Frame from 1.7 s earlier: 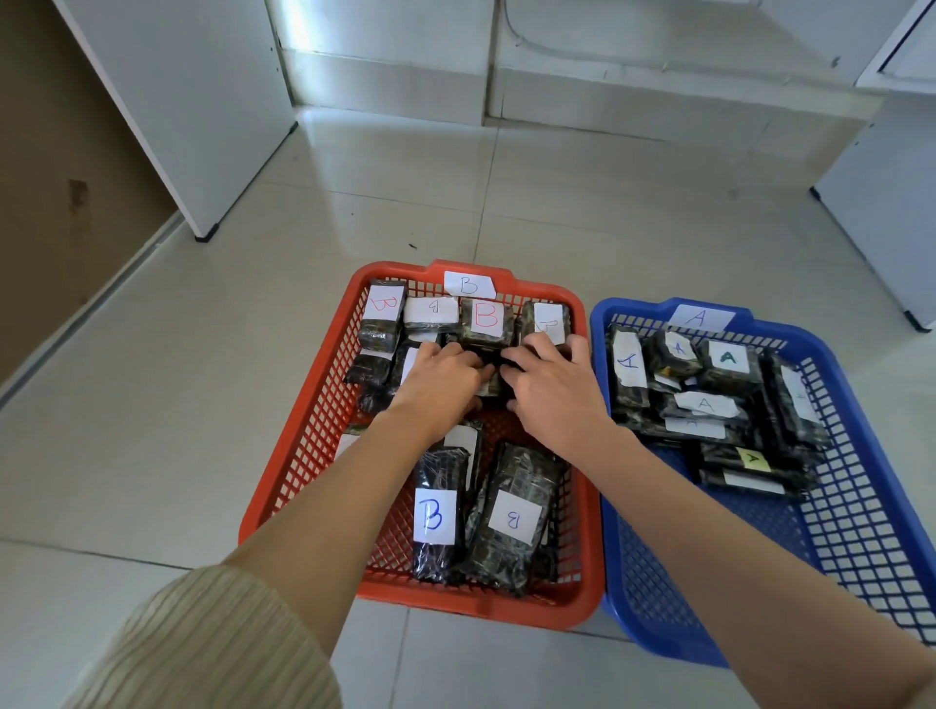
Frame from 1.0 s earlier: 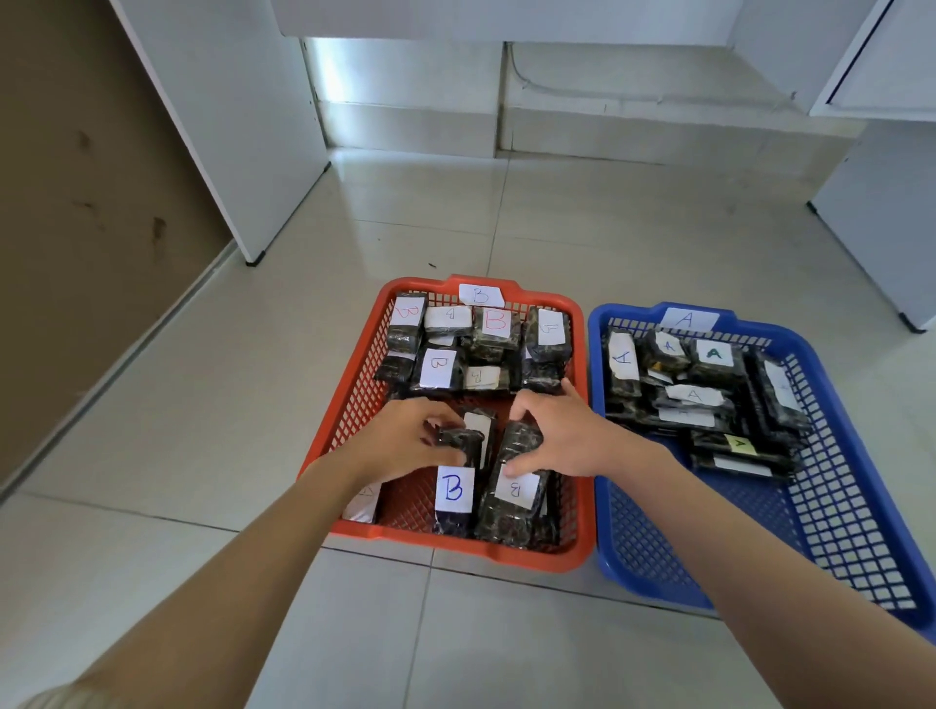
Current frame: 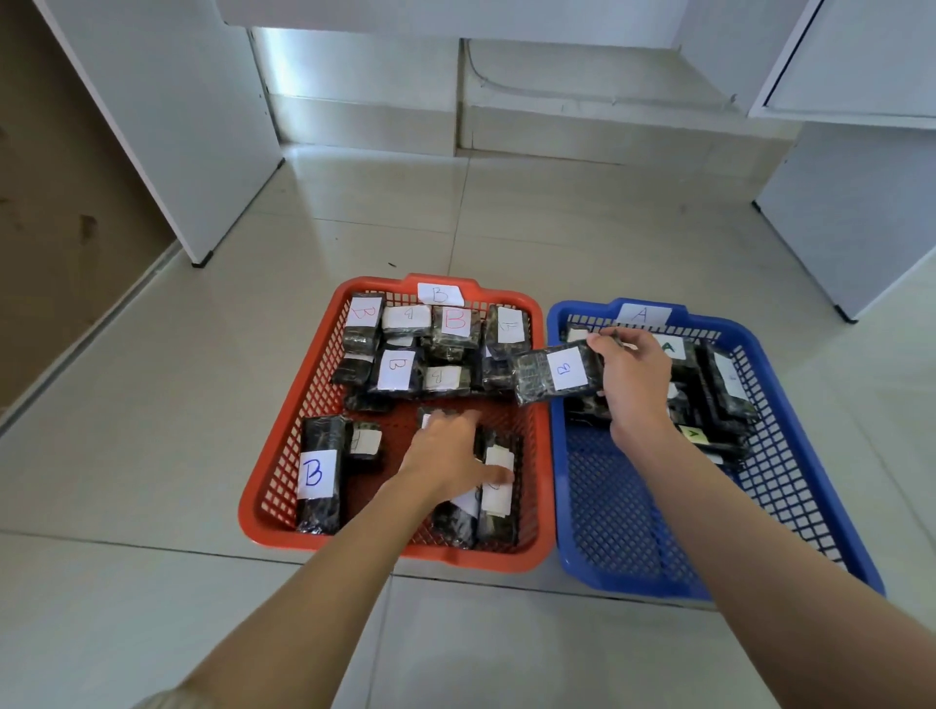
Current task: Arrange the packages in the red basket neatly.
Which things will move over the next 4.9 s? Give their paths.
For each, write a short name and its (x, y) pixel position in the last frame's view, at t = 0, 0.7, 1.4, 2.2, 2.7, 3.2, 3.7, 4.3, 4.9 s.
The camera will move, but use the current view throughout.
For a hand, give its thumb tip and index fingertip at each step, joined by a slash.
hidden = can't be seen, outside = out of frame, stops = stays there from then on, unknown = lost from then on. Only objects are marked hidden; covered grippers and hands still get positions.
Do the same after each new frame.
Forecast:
wide dark package with small blue B label: (562, 371) (518, 377) (556, 376) (474, 400) (473, 431) (497, 445) stops
long dark package with long white B label: (497, 485) (387, 434) (441, 502) (425, 488) (425, 488) (425, 488) (425, 488) (455, 414) (504, 457)
long shiny black package with thin B label: (461, 509) (346, 456) (419, 466) stops
flat black package with white label: hidden (466, 457) (474, 457) (495, 450) (495, 450) hidden hidden hidden hidden
left hand: (515, 473)/(477, 414) (406, 411)/(388, 375) (452, 511)/(464, 413) (448, 385)/(453, 371) (466, 420)/(449, 411) (482, 435)/(466, 430) (439, 454)/(411, 394) (463, 379)/(458, 374) (503, 514)/(492, 407)
right hand: (595, 334)/(604, 330) (545, 336)/(554, 333) (580, 338)/(590, 333) (474, 354)/(471, 338) (518, 376)/(536, 333) (528, 402)/(556, 350) (528, 405)/(557, 354) (530, 400)/(556, 351) (530, 395)/(553, 350)

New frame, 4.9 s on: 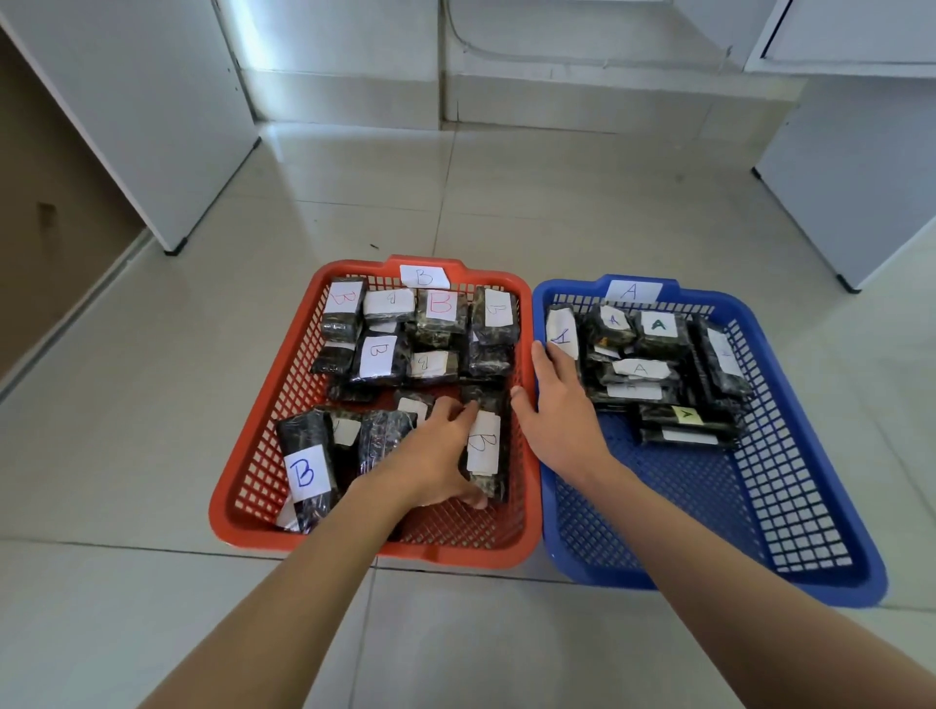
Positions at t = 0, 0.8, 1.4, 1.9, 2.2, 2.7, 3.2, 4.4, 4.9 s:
long dark package with long white B label: (484, 446) (482, 427) (434, 439) stops
long shiny black package with thin B label: (383, 443) (383, 443) (355, 480) (298, 368) (444, 383) (458, 399) (375, 456) (401, 423) (405, 425)
small black package with grey-white B label: (414, 409) (414, 409) (414, 409) (414, 409) (414, 409) (389, 398) (318, 376) (290, 377) (290, 377)
left hand: (489, 503)/(477, 393) (469, 473)/(484, 381) (402, 462)/(401, 401) (368, 355)/(364, 326) (430, 403)/(428, 375) (407, 427)/(377, 393) (329, 390)/(299, 344) (425, 466)/(427, 397) (438, 471)/(416, 412)
right hand: (515, 378)/(539, 331) (515, 381)/(537, 332) (457, 381)/(448, 347) (420, 333)/(409, 376) (486, 355)/(497, 324) (489, 361)/(495, 322) (424, 412)/(430, 374) (441, 359)/(438, 336) (437, 364)/(439, 337)

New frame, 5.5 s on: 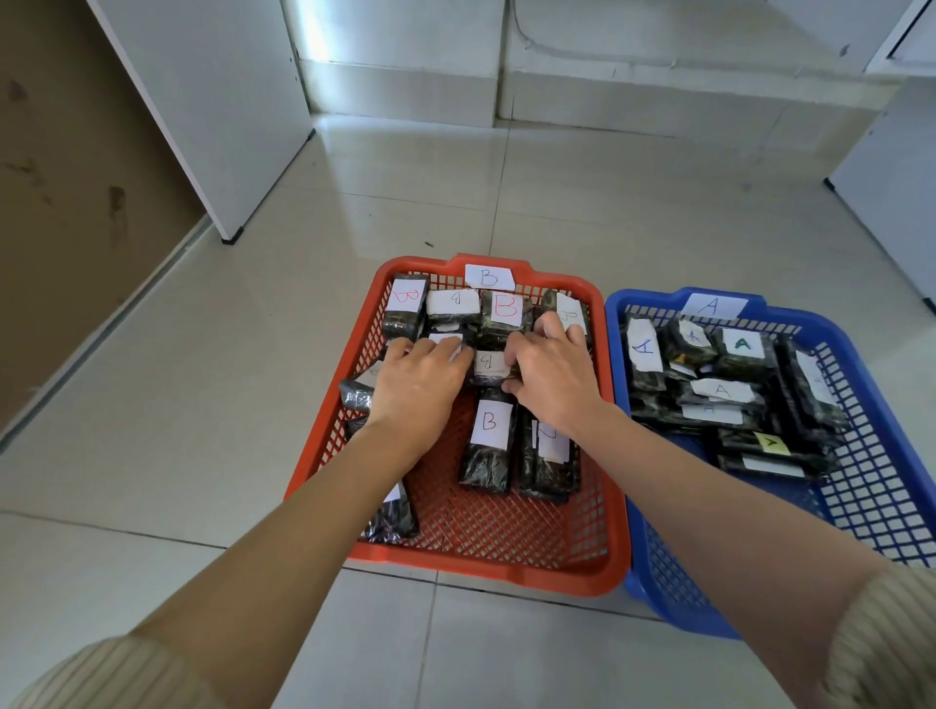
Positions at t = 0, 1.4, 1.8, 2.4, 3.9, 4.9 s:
long black package with bold blue B label: (390, 506) (495, 429) (487, 433) (488, 441) (511, 426) (511, 426)
small black package with grey-white B label: (363, 384) (388, 395) (401, 391) (393, 383) (463, 406) (456, 414)
small black package with red B label: (446, 345) (445, 361) (445, 361) (445, 361) (502, 325) (509, 363)
left hand: (434, 409)/(450, 372) (415, 412)/(390, 378) (411, 407)/(386, 378) (391, 408)/(372, 388) (471, 425)/(456, 385) (436, 364)/(435, 351)
right hand: (500, 374)/(509, 350) (473, 442)/(469, 397) (464, 475)/(459, 422) (454, 468)/(458, 426) (498, 348)/(522, 295) (509, 386)/(531, 322)

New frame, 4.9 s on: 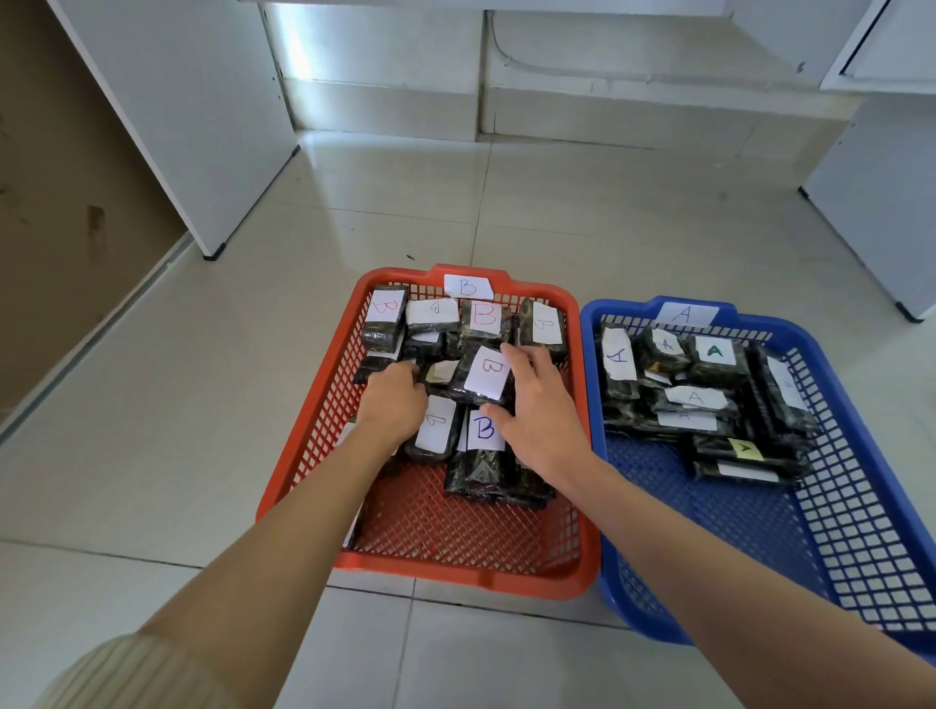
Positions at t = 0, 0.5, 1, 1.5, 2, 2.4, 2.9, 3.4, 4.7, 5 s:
small black package with grey-white B label: (434, 427) (434, 427) (437, 425) (435, 422) (440, 408) (439, 407) (438, 406) (444, 395) hidden (433, 416)
small olive package with white B label: (348, 434) (348, 434) (348, 434) (348, 434) (348, 434) (348, 434) (348, 434) (348, 434) (346, 482) (322, 446)
small black package with red B label: (484, 374) (485, 375) (487, 342) (474, 350) (478, 348) (462, 332) (465, 340) (477, 341) (435, 411) (447, 374)
left hand: (413, 377)/(414, 363) (420, 381)/(417, 350) (447, 419)/(435, 344) (435, 464)/(442, 362) (446, 448)/(442, 353) (441, 444)/(429, 356) (443, 445)/(429, 342) (452, 419)/(434, 344) (394, 483)/(399, 424) (384, 436)/(383, 384)
right hand: (484, 397)/(505, 334) (484, 396)/(506, 335) (487, 363)/(511, 300) (478, 373)/(487, 314) (481, 369)/(491, 314) (467, 356)/(477, 297) (467, 363)/(483, 306) (482, 367)/(492, 311) (446, 436)/(443, 379) (446, 402)/(465, 357)

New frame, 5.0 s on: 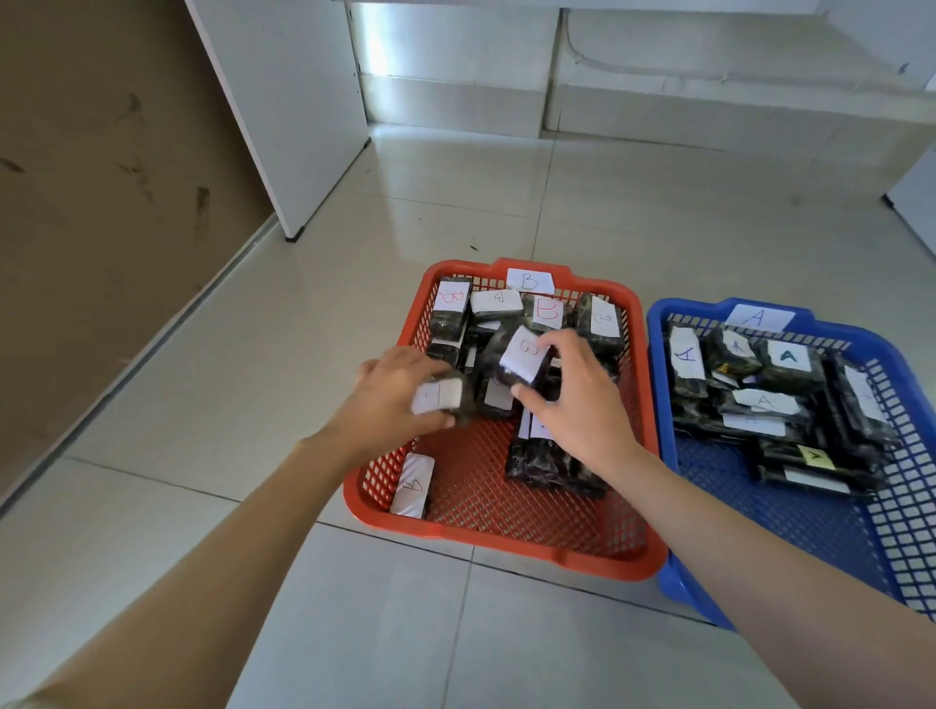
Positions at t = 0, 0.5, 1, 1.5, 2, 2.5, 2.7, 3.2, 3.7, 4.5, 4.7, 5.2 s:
small olive package with white B label: (442, 396) (409, 347) (413, 350) (417, 353) (435, 371) (470, 378) (470, 370) (523, 353) (551, 360) (553, 361) (552, 358) (540, 351)
small flat package covered by white B label: (412, 485) (412, 485) (412, 485) (412, 485) (412, 485) (412, 485) (413, 488) (437, 461) (492, 454) (490, 439) (493, 431) (495, 431)
small black package with red B label: (521, 355) (434, 406) (442, 403) (438, 414) (439, 418) (439, 418) (439, 418) (439, 418) (440, 409) (441, 398) (447, 406) (463, 426)
left hand: (455, 410)/(455, 362) (405, 332)/(391, 321) (414, 339)/(394, 322) (421, 343)/(396, 324) (455, 383)/(433, 334) (446, 438)/(437, 407) (433, 489)/(421, 444) (445, 446)/(444, 422) (502, 424)/(502, 404) (481, 454)/(499, 397) (483, 446)/(502, 393) (492, 443)/(486, 380)
right hand: (515, 382)/(536, 342) (439, 429)/(447, 381) (449, 429)/(460, 372) (446, 437)/(440, 382) (453, 349)/(456, 340) (488, 356)/(475, 343) (488, 344)/(479, 332) (552, 337)/(539, 323) (582, 342)/(568, 330) (584, 340)/(574, 326) (581, 339)/(573, 327) (567, 336)/(564, 322)

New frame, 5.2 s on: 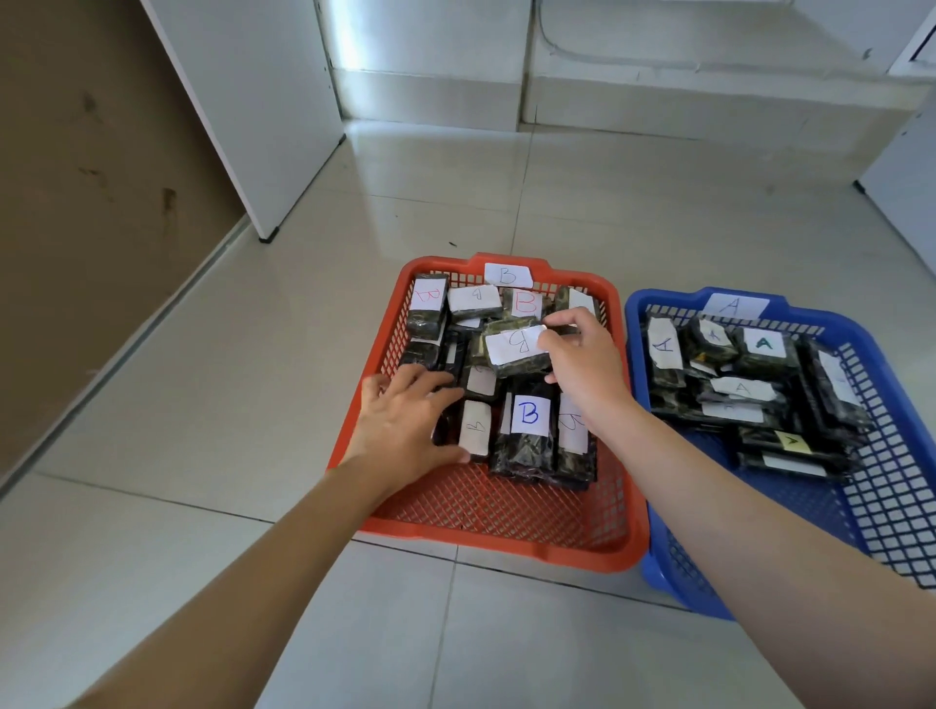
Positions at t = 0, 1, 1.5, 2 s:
small olive package with white B label: (518, 346) (491, 386) (494, 366) (494, 366)
small black package with red B label: (443, 425) (422, 416) stops
left hand: (472, 441)/(465, 377) (378, 381)/(374, 332) stops
right hand: (544, 330)/(541, 317) (478, 400)/(470, 355) (408, 447)/(413, 375) (426, 443)/(413, 371)

